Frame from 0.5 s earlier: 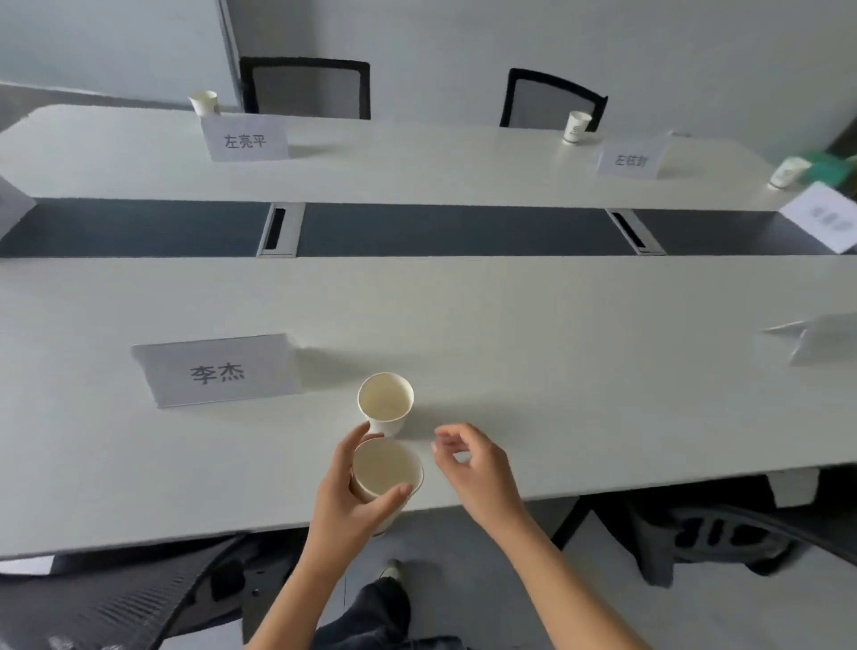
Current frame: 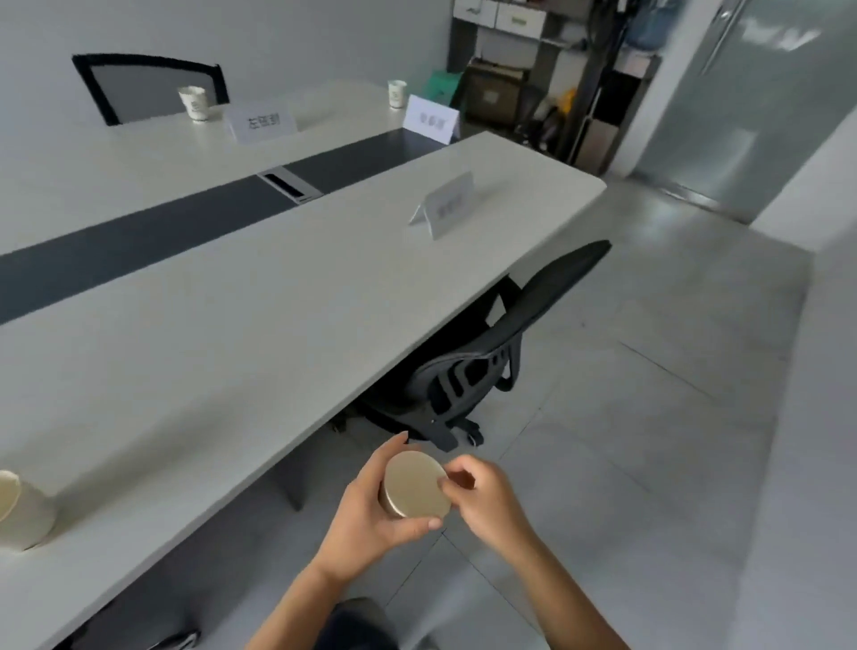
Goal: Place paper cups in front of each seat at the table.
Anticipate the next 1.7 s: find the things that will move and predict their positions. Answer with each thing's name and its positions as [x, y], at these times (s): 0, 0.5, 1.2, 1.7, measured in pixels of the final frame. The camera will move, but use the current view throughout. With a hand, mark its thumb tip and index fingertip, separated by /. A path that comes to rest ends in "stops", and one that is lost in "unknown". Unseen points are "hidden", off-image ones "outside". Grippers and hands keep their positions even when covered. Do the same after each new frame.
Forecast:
white paper cup with blue logo: [412, 487] [554, 366] [604, 236] [573, 207]
left hand: [451, 528]/[420, 433] [444, 324]/[437, 313] [457, 269]/[448, 265] [479, 271]/[454, 260]
right hand: [435, 479]/[438, 485] [584, 357]/[584, 356] [630, 234]/[628, 232] [590, 205]/[590, 202]

